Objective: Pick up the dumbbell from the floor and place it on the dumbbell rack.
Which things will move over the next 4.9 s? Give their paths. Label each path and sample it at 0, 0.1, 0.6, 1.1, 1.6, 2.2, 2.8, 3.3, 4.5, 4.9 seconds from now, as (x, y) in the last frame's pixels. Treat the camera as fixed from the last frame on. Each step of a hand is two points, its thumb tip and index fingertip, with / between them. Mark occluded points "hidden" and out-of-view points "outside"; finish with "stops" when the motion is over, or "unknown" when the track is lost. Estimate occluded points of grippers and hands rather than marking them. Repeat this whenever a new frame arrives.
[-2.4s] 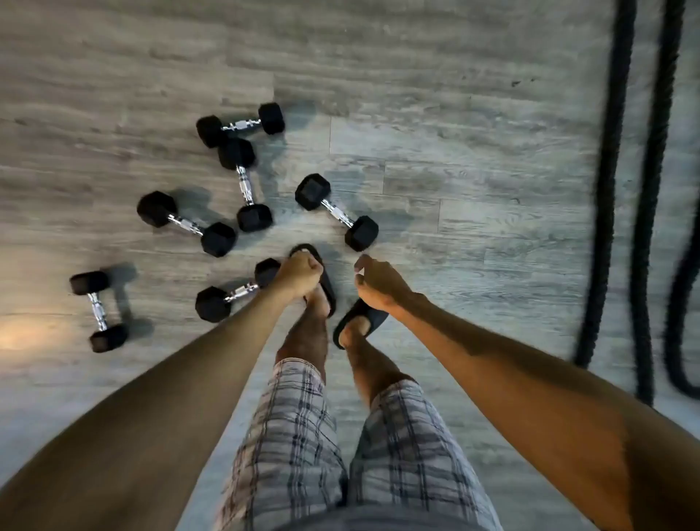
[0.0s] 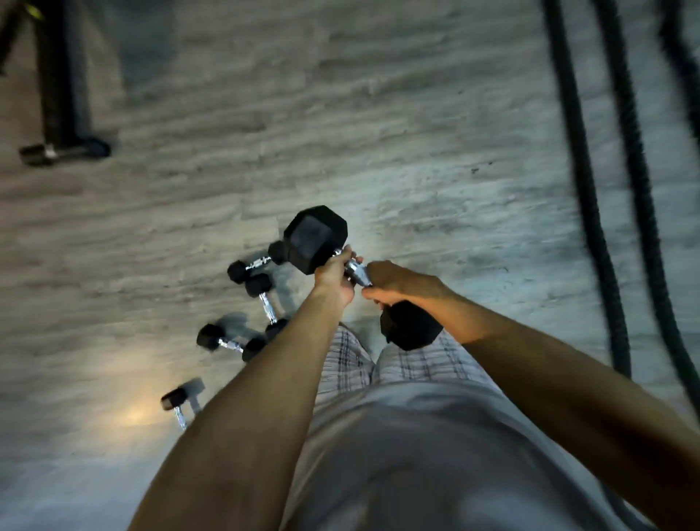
large black hex dumbbell: (360, 275) (368, 261) (398, 85) outside outside outside outside outside outside outside
left hand: (354, 252)/(352, 254) (362, 231)/(360, 232) (395, 55)/(394, 52) outside outside outside outside outside outside outside
right hand: (369, 292)/(371, 290) (375, 275)/(379, 276) (402, 98)/(408, 99) outside outside outside outside outside outside outside

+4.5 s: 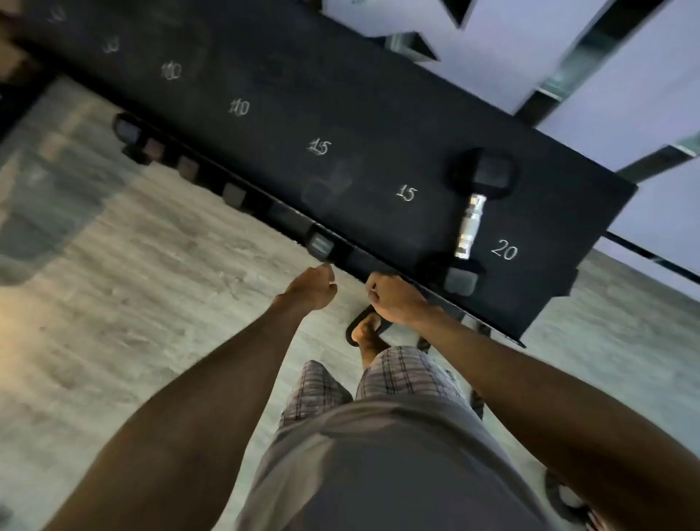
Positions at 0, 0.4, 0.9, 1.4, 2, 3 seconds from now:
left hand: (325, 292)/(320, 287) (156, 456)/(156, 447) outside outside outside outside
right hand: (367, 297)/(365, 297) (199, 408)/(207, 405) outside outside outside outside

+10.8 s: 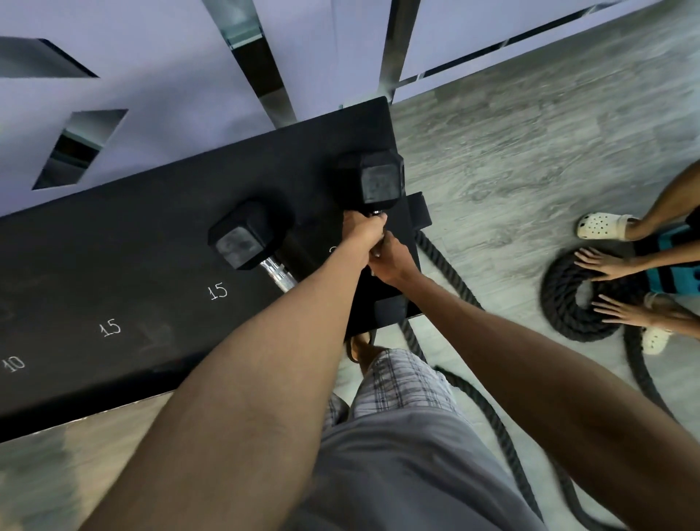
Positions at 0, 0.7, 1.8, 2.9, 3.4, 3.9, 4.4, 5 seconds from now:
left hand: (384, 218)/(365, 215) (345, 363)/(345, 355) outside outside outside outside outside outside
right hand: (361, 253)/(376, 244) (390, 393)/(397, 386) outside outside outside outside outside outside

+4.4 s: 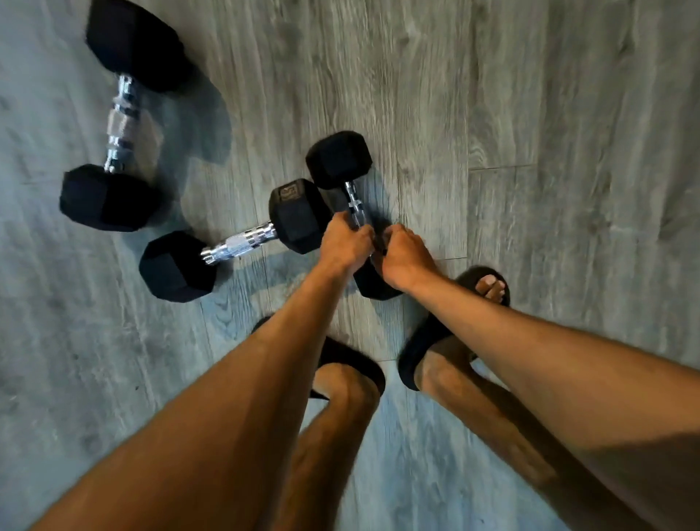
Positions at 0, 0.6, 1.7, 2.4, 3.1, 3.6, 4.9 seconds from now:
small black hex dumbbell: (359, 216) (395, 254) hidden hidden hidden hidden hidden
left hand: (366, 231)/(361, 223) (403, 225)/(412, 235) unknown
right hand: (376, 253)/(382, 238) (400, 294)/(405, 287) unknown

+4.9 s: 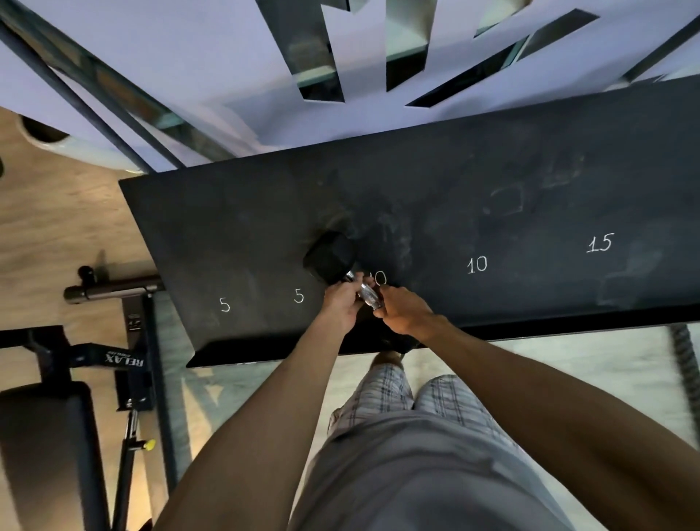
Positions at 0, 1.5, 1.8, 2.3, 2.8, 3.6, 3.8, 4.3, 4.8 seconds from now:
left hand: (364, 278)/(365, 277) outside outside outside outside outside outside outside outside
right hand: (378, 310)/(383, 301) outside outside outside outside outside outside outside outside

